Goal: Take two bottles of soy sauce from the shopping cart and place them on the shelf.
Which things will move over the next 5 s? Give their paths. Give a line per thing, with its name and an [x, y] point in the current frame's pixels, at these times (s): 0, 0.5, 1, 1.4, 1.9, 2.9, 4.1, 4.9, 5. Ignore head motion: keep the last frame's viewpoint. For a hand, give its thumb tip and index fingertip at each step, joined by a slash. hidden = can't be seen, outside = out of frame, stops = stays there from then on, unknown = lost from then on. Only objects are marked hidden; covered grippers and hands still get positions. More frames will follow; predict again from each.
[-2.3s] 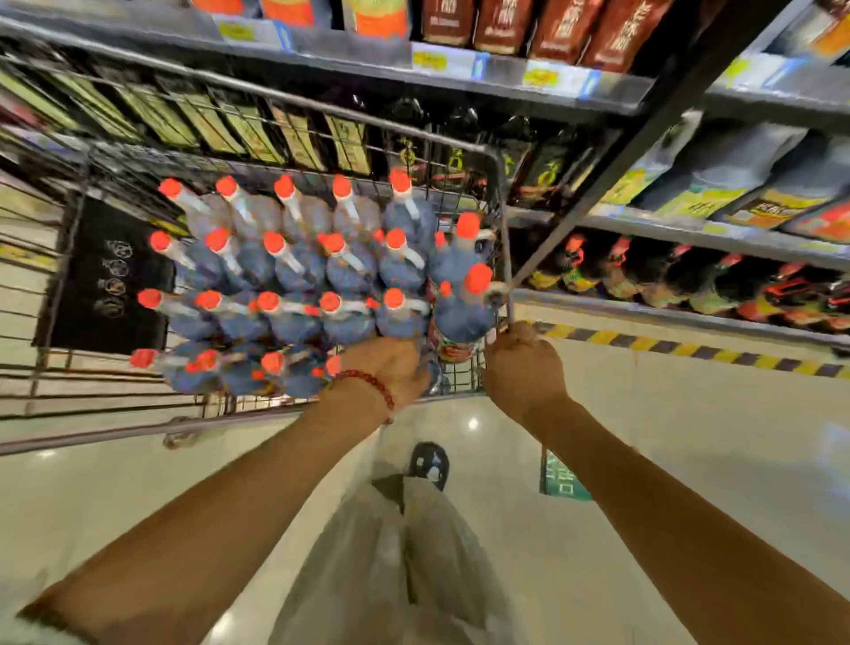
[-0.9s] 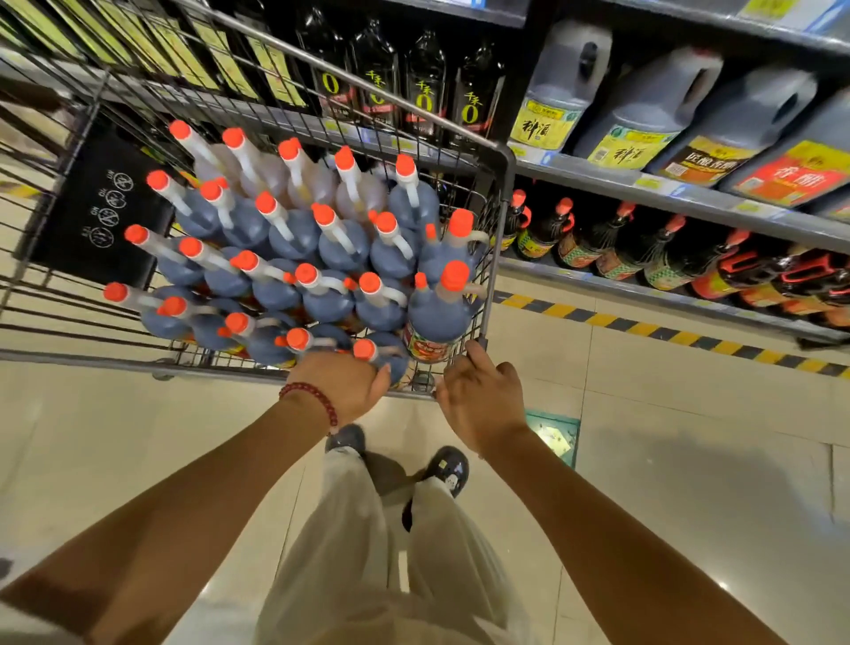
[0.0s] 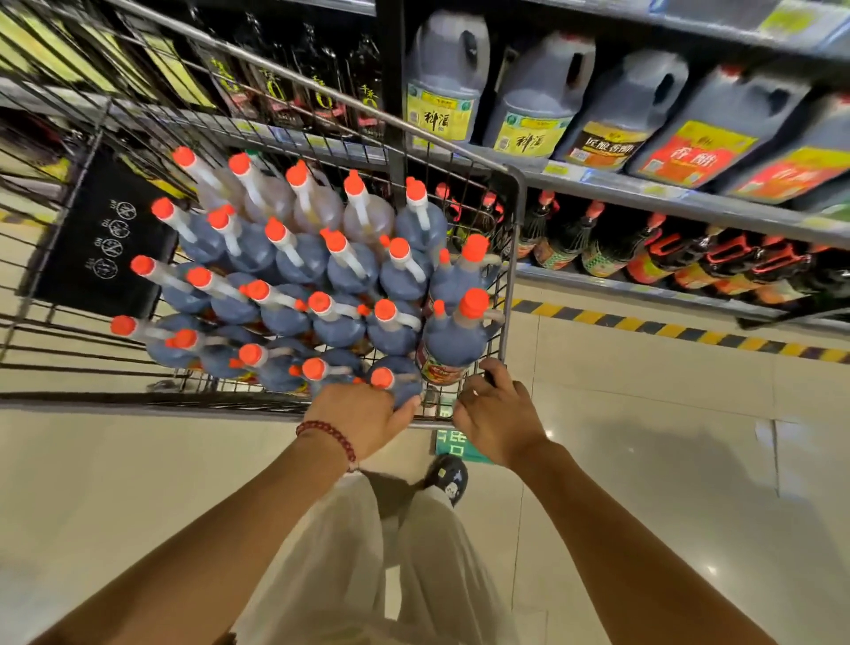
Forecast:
wire shopping cart: [272, 246] [305, 252] stops
soy sauce bottle with red and green label: [453, 338] [453, 338] [453, 338] [458, 334] [429, 324] hidden hidden hidden hidden
left hand: [422, 395]/[415, 382] [448, 385]/[426, 372] [517, 323]/[497, 312] [516, 304]/[507, 295] [478, 293]/[491, 296] unknown
right hand: [454, 403]/[463, 409] [482, 351]/[485, 352] [503, 266]/[500, 253] [504, 265]/[504, 266] [480, 242]/[483, 249] unknown

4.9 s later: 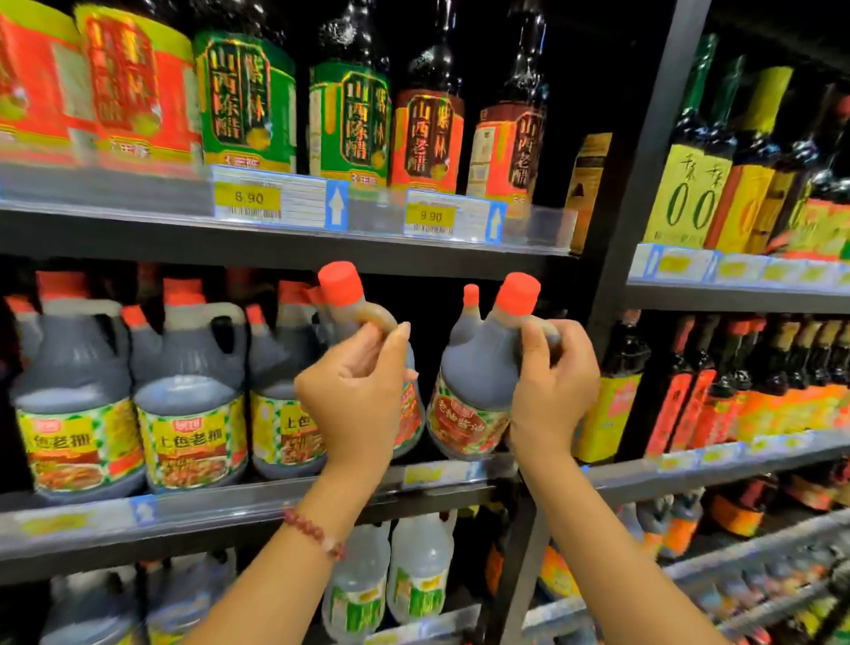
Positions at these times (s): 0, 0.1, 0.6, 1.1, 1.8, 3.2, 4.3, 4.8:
soy sauce bottle with red and green label: [382, 372] [382, 370] [398, 375] [397, 383] [398, 377] hidden hidden hidden
left hand: [400, 322]/[409, 337] [410, 331]/[415, 365] [431, 333]/[433, 354] [397, 404]/[359, 350] [428, 431]/[361, 356] unknown
right hand: [534, 318]/[528, 340] [524, 313]/[521, 333] [485, 316]/[485, 326] [457, 389]/[504, 359] [441, 430]/[489, 378] outside unknown

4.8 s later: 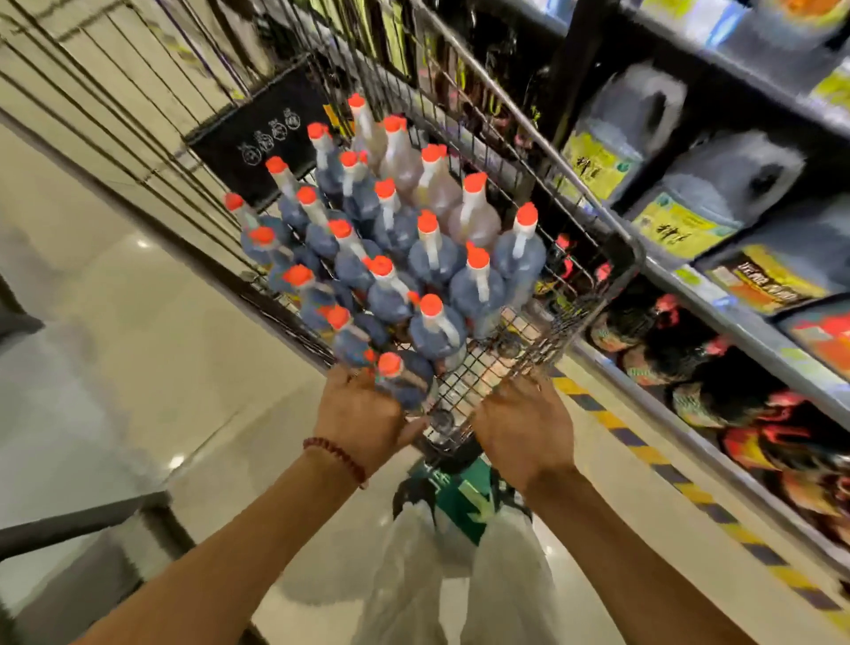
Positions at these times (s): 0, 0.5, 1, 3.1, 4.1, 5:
wire shopping cart: [345, 213] [377, 239] [441, 270] [477, 209] [477, 209] hidden
soy sauce bottle with red and yellow label: [356, 338] [356, 338] [356, 338] [509, 347] hidden hidden
soy sauce bottle with red and yellow label: [404, 379] [404, 379] [404, 379] [650, 413] hidden hidden
left hand: [421, 434]/[392, 423] [491, 443]/[460, 406] [621, 504]/[568, 444] [569, 308]/[571, 327] unknown
right hand: [491, 431]/[498, 437] [538, 427]/[550, 440] [640, 458]/[652, 473] [663, 410]/[674, 445] unknown

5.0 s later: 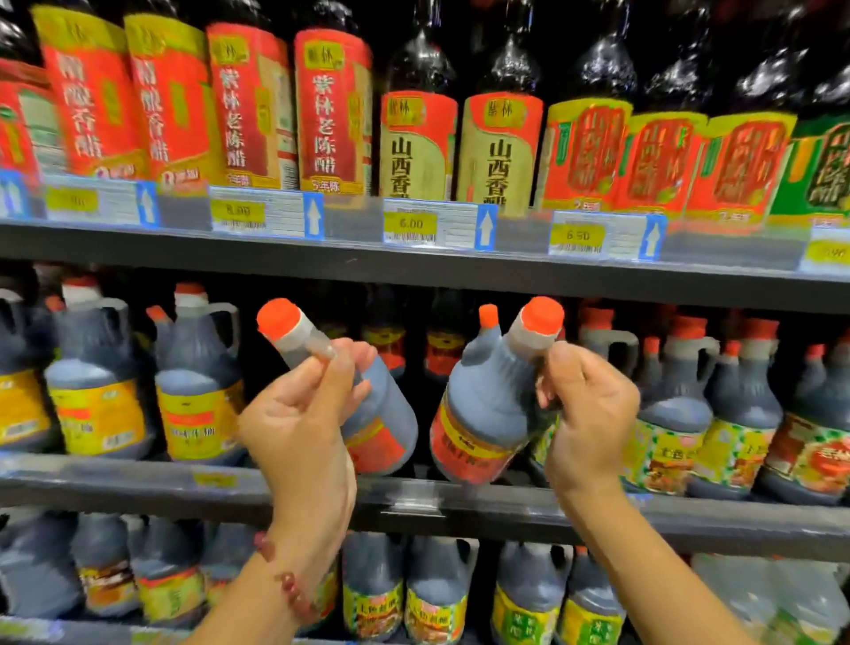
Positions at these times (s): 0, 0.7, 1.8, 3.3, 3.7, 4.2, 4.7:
soy sauce bottle with red and yellow label: [356, 399] [387, 392] [379, 392] [396, 360] [394, 345] [390, 343] [388, 355]
soy sauce bottle with red and yellow label: [489, 399] [471, 405] [468, 397] [467, 364] [464, 350] [462, 348] [461, 363]
left hand: [344, 342]/[360, 339] [415, 327]/[419, 328] [387, 443]/[352, 350] [422, 426]/[414, 406] [417, 415]/[413, 387] [402, 428]/[400, 399] [331, 499]/[320, 470]
right hand: [557, 341]/[545, 400] [495, 318]/[502, 357] [446, 444]/[501, 375] [452, 429]/[447, 417] [451, 424]/[436, 391] [433, 427]/[432, 404] [386, 522]/[396, 494]

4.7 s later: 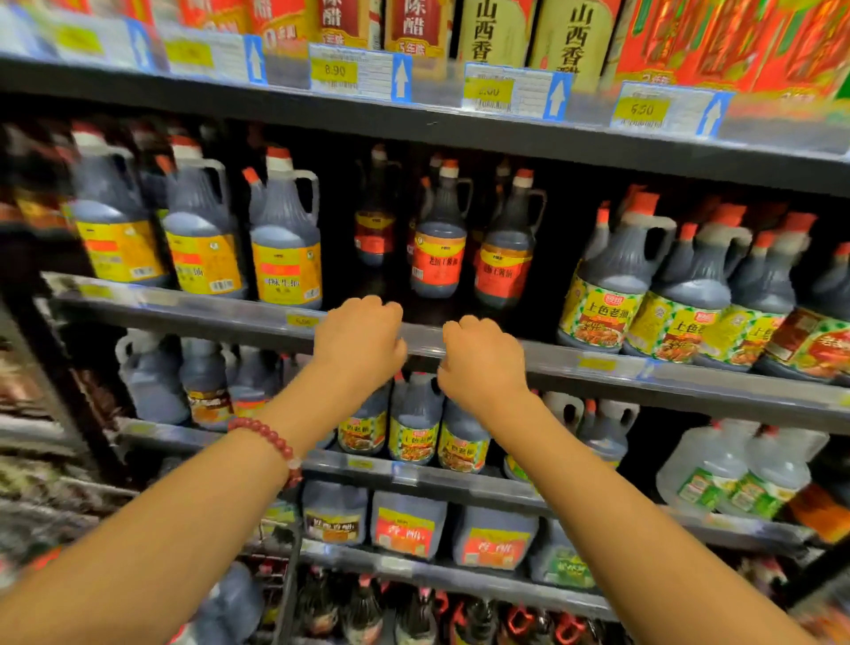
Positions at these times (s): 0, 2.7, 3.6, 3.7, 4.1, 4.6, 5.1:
soy sauce bottle with red and yellow label: hidden outside outside outside outside [399, 536] [405, 276]
soy sauce bottle with red and yellow label: hidden outside outside outside outside outside [549, 316]
left hand: [400, 333]/[390, 314] outside outside outside [113, 526]/[117, 526] [405, 413]/[428, 423] [395, 205]/[414, 213]
right hand: [444, 351]/[451, 335] outside outside outside [367, 643]/outside [747, 545]/outside [636, 248]/[648, 307]

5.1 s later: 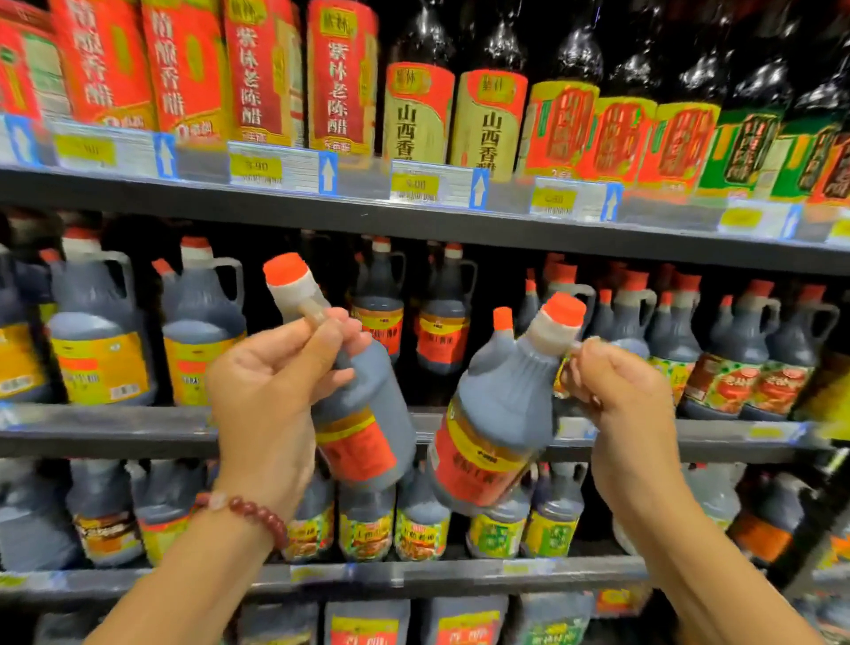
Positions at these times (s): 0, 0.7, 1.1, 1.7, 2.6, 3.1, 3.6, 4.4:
soy sauce bottle with red and yellow label: [348, 392] [365, 333] [375, 334] [374, 334] [375, 338] [377, 331] stops
soy sauce bottle with red and yellow label: [502, 412] [465, 345] [457, 340] [455, 342] [452, 340] stops
left hand: [332, 318]/[353, 322] [378, 294]/[386, 293] [403, 281]/[412, 287] [390, 305]/[358, 318] [389, 371]/[340, 318] [405, 389]/[393, 376] [385, 415]/[372, 397] outside
right hand: [573, 336]/[595, 399] [505, 296]/[500, 328] [482, 276]/[484, 306] [467, 314]/[494, 326] [448, 373]/[481, 359] [439, 393]/[449, 394] [428, 436]/[440, 430] outside

